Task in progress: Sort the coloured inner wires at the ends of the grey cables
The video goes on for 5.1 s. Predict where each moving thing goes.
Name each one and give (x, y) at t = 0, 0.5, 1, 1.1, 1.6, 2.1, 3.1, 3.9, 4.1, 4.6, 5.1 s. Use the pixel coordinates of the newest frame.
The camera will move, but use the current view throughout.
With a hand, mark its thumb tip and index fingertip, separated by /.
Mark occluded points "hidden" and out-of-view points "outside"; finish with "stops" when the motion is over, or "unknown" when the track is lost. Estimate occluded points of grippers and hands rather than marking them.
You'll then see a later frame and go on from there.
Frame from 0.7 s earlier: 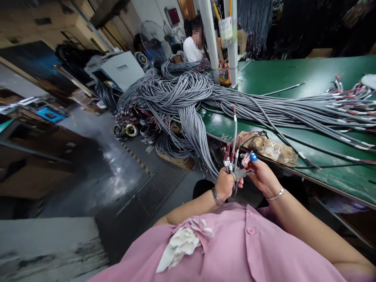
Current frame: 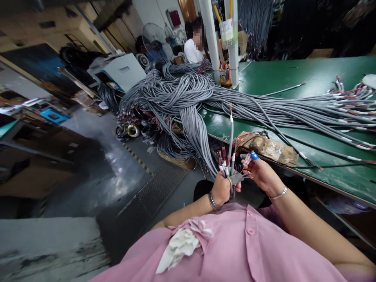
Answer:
left hand: (241, 174)/(239, 180) (246, 170)/(243, 176) (244, 171)/(241, 178) (243, 172)/(240, 179) (244, 169)/(243, 175) (244, 170)/(243, 175) (246, 179)/(244, 184) (244, 179)/(243, 185) (241, 181)/(240, 187) (237, 171)/(238, 179) (238, 169)/(240, 176)
right hand: (253, 154)/(246, 159) (254, 153)/(246, 160) (257, 152)/(247, 159) (255, 153)/(247, 159) (250, 155)/(248, 162) (256, 154)/(249, 163) (245, 174)/(243, 177) (243, 174)/(243, 178) (236, 173)/(237, 179) (240, 169)/(242, 174) (260, 157)/(252, 163)

